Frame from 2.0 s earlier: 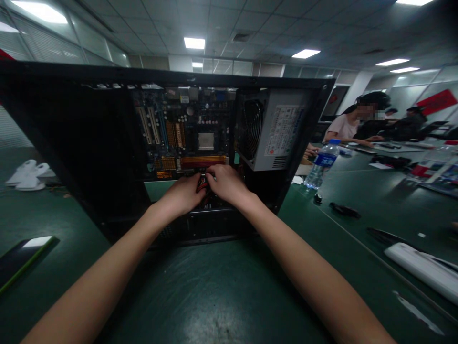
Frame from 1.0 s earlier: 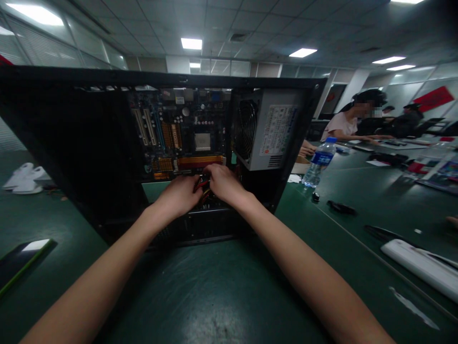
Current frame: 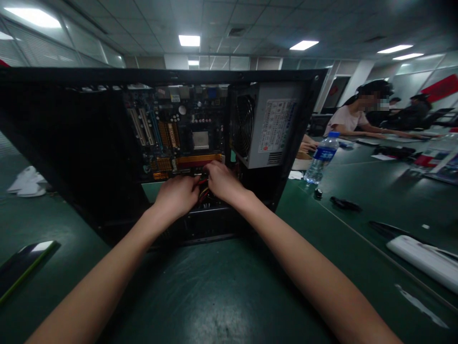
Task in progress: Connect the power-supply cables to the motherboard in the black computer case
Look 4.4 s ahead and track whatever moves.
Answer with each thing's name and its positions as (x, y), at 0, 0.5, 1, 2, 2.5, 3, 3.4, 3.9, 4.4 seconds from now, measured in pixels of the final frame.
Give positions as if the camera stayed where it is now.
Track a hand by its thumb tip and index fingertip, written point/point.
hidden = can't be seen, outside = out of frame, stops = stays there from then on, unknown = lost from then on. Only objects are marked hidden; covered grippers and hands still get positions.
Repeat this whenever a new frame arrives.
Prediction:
multicolored power-supply cable bundle: (205, 190) (206, 191) (209, 198) (208, 197) (204, 196) (208, 181) (206, 187) (205, 188) (201, 176)
left hand: (197, 187)/(199, 186) (203, 187)/(199, 197) (205, 198)/(206, 205) (203, 188)/(206, 196) (203, 187)/(206, 194) (193, 158)/(197, 167) (188, 157)/(191, 164) (187, 157)/(190, 163) (186, 150)/(195, 173)
right hand: (213, 175)/(203, 174) (210, 173)/(204, 174) (208, 210)/(209, 216) (212, 217)/(210, 215) (204, 197)/(210, 201) unknown

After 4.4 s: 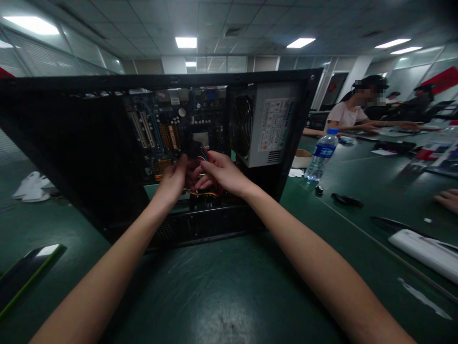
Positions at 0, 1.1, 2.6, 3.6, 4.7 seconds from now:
multicolored power-supply cable bundle: (203, 176) (203, 182) (205, 182) (203, 189) (203, 188)
left hand: (187, 151)/(196, 173) (192, 167)/(188, 160) (203, 165)/(204, 176) (197, 183)/(194, 187) (198, 183)/(196, 191)
right hand: (197, 162)/(197, 163) (203, 159)/(205, 157) (202, 162)/(202, 154) (205, 171)/(204, 166) (205, 171)/(203, 168)

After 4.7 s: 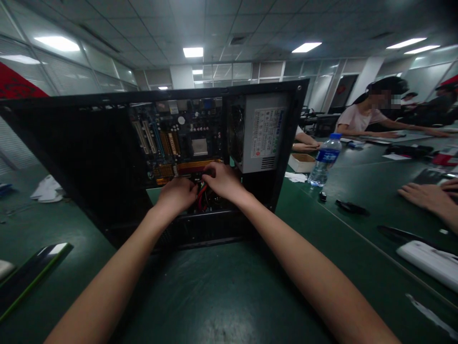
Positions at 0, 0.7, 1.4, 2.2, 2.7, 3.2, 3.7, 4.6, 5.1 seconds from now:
multicolored power-supply cable bundle: (202, 192) (201, 196) (204, 194) (204, 194) (206, 193) (207, 194) (205, 194) (206, 200) (206, 202)
left hand: (197, 187)/(195, 196) (209, 186)/(209, 198) (204, 192)/(199, 204) (201, 191)/(196, 205) (201, 190)/(198, 202) (200, 189)/(197, 198) (200, 187)/(195, 178) (198, 194)/(205, 192) (204, 192)/(207, 198)
right hand: (204, 176)/(202, 173) (205, 173)/(208, 171) (215, 182)/(209, 179) (214, 182)/(211, 181) (214, 181)/(212, 182) (214, 179)/(213, 182) (208, 179)/(210, 182) (206, 201)/(204, 206) unknown

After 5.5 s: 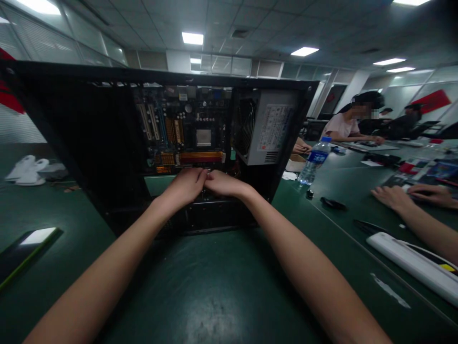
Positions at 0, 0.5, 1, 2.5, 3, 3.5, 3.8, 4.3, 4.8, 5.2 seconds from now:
multicolored power-supply cable bundle: (206, 183) (207, 167) (194, 166) (207, 176) (207, 183) (207, 182) (209, 183) (206, 183) (203, 185) (201, 187)
left hand: (207, 172)/(208, 182) (215, 192)/(220, 193) (209, 166)/(209, 168) (209, 162)/(210, 169) (204, 171)/(202, 185) (207, 172)/(206, 182) (208, 174)/(205, 188) (204, 175)/(200, 190) (202, 180)/(200, 191) (198, 179)/(195, 187)
right hand: (203, 183)/(206, 191) (205, 154)/(209, 169) (208, 159)/(200, 159) (203, 152)/(211, 172) (208, 160)/(213, 171) (211, 164)/(211, 172) (210, 165)/(212, 174) (211, 167)/(212, 177) (206, 176)/(203, 178) (206, 178)/(203, 181)

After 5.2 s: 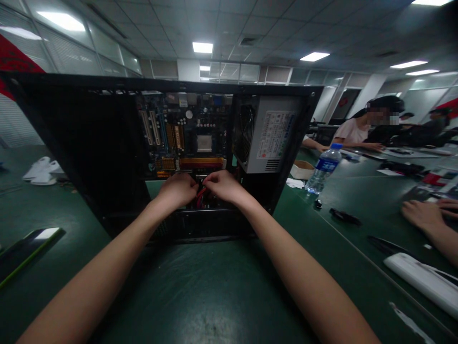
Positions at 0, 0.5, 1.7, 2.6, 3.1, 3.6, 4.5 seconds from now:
multicolored power-supply cable bundle: (200, 193) (199, 192) (201, 192) (200, 192) (205, 186) (209, 188) (204, 190)
left hand: (198, 186)/(195, 194) (194, 183)/(191, 191) (198, 185)/(195, 191) (197, 182)/(193, 185) (209, 192)/(206, 203) (208, 188)/(201, 203) (202, 186)/(198, 199)
right hand: (205, 184)/(202, 187) (205, 181)/(201, 185) (205, 182)/(200, 185) (205, 180)/(201, 183) (210, 174)/(206, 166) (217, 181)/(211, 180) (212, 181)/(208, 181)

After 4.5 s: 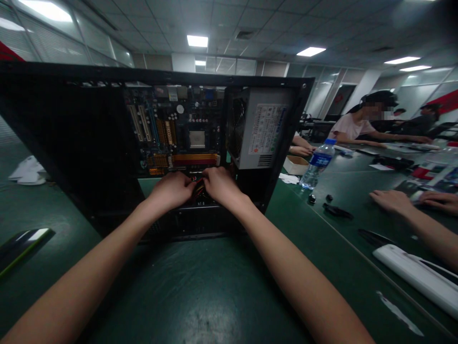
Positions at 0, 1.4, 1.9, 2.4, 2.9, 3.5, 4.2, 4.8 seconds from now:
multicolored power-supply cable bundle: (198, 187) (200, 186) (201, 187) (199, 190) (194, 183) (197, 187) (207, 187) (211, 182)
left hand: (195, 184)/(191, 196) (196, 181)/(191, 190) (197, 182)/(192, 191) (195, 181)/(191, 187) (191, 183)/(198, 176) (192, 186)/(201, 182) (194, 189)/(206, 190) (201, 182)/(205, 189)
right hand: (206, 178)/(202, 178) (207, 176)/(209, 179) (206, 177)/(210, 180) (205, 180)/(207, 184) (197, 182)/(198, 189) (198, 181)/(197, 188) (202, 204)/(202, 206) (194, 200)/(194, 205)

